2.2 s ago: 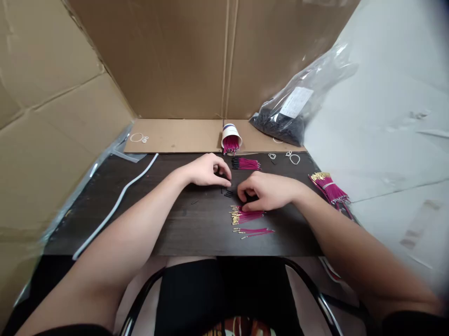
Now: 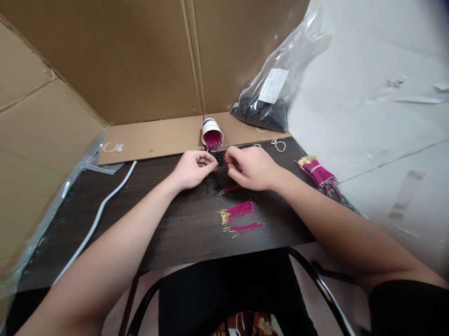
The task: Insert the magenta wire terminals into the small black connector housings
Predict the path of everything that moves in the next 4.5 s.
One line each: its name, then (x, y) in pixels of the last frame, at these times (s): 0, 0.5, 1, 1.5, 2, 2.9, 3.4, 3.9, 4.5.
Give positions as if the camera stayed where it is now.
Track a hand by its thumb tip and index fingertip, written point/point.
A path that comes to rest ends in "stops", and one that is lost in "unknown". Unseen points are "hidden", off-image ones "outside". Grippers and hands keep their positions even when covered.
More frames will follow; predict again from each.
left hand: (217, 167)/(216, 167) (216, 162)/(218, 161) (216, 162)/(218, 162) (220, 165)/(221, 163) (221, 165)/(222, 164) (222, 166)/(223, 166) (221, 166)/(223, 164) (213, 165)/(214, 159) (220, 182)/(216, 177)
right hand: (231, 168)/(229, 164) (230, 159)/(230, 160) stops

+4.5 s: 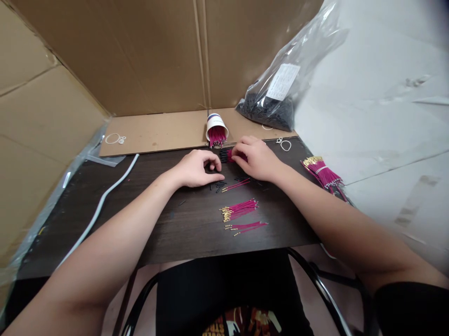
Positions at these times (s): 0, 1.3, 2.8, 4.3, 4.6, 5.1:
magenta wire with gold terminal: (236, 184) (225, 171) (228, 160) (227, 162) (230, 154) hidden
left hand: (224, 179)/(219, 173) (217, 159)/(221, 157) (218, 162)/(220, 155) (221, 168)/(223, 159) (215, 155)/(214, 149) (216, 164)/(215, 160)
right hand: (234, 157)/(235, 157) (230, 169)/(232, 172) (233, 160)/(230, 162) (229, 163)/(227, 165) (232, 156)/(232, 158) (230, 158)/(232, 158)

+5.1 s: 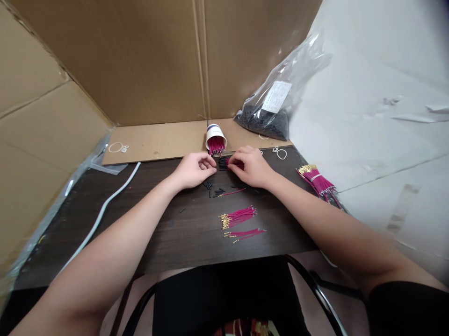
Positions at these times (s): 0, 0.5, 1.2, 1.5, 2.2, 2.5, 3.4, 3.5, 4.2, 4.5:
magenta wire with gold terminal: (232, 193) (232, 193) (232, 193) (232, 193) (232, 193) (232, 193) (232, 193) (232, 193) (229, 192) (230, 175)
left hand: (216, 172)/(215, 168) (217, 172)/(216, 169) (218, 174)/(217, 170) (217, 174)/(217, 171) (217, 174)/(217, 171) (217, 174)/(217, 171) (221, 181)/(218, 177) (221, 186)/(219, 182) (219, 190)/(220, 190) (220, 187)/(221, 188)
right hand: (230, 165)/(231, 166) (231, 168)/(233, 167) (233, 165)/(230, 165) (233, 165)/(232, 156) (233, 164)/(232, 163) (234, 165)/(233, 164) (233, 168)/(230, 160) (234, 170)/(232, 164) (234, 189)/(237, 192) (235, 170)/(237, 173)

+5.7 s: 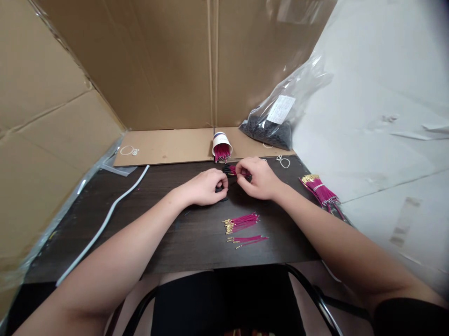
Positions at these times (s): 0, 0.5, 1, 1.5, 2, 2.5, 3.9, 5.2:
small black connector housing: hidden (223, 174) (228, 174) (228, 176) (229, 175) (230, 176) (229, 176) (230, 167)
left hand: (223, 192)/(224, 190) (224, 183)/(223, 182) (226, 179)/(228, 173) (227, 180)/(228, 176) (229, 178)/(229, 176) (229, 179)/(229, 177) (229, 179)/(230, 177) (228, 183)/(228, 177)
right hand: (241, 177)/(239, 177) (242, 177)/(241, 177) (242, 178)/(240, 178) (242, 179)/(239, 178) (239, 178)/(235, 178) (238, 177)/(235, 178) (236, 177)/(234, 179) (238, 168)/(238, 170)

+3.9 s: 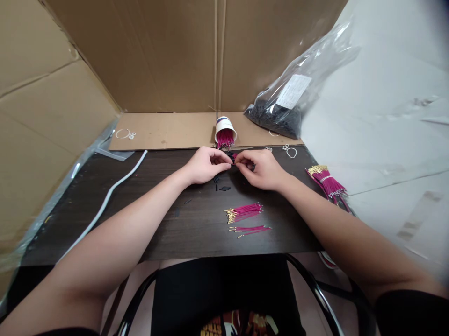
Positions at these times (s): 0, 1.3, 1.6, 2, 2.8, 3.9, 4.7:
magenta wire with gold terminal: (234, 164) (239, 155) hidden hidden hidden hidden hidden
magenta wire with gold terminal: hidden hidden hidden hidden hidden (230, 186) (236, 161)
right hand: (240, 166)/(237, 167) (241, 156)/(241, 158) (240, 161)/(239, 157) (240, 166)/(237, 153) (240, 201)/(243, 198) (232, 188)/(237, 190) (240, 162)/(240, 165)

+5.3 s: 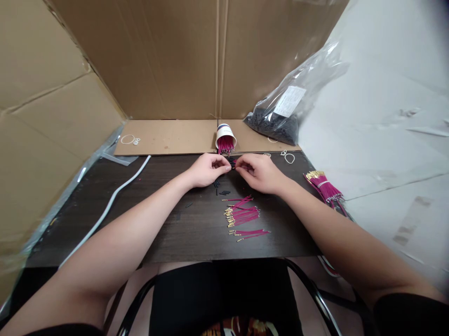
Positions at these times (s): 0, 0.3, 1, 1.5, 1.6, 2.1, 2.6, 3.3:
left hand: (232, 170)/(230, 170) (231, 170)/(230, 171) (230, 176)/(228, 178) (233, 171)/(230, 173) (233, 171)/(230, 173) (232, 171)/(230, 173) (232, 171)/(230, 173) (222, 162)/(221, 163)
right hand: (239, 169)/(238, 170) (239, 169)/(238, 171) (238, 176)/(237, 179) (238, 171)/(236, 172) (238, 171)/(237, 172) (237, 170)/(237, 173) (237, 172)/(236, 173) (239, 160)/(239, 162)

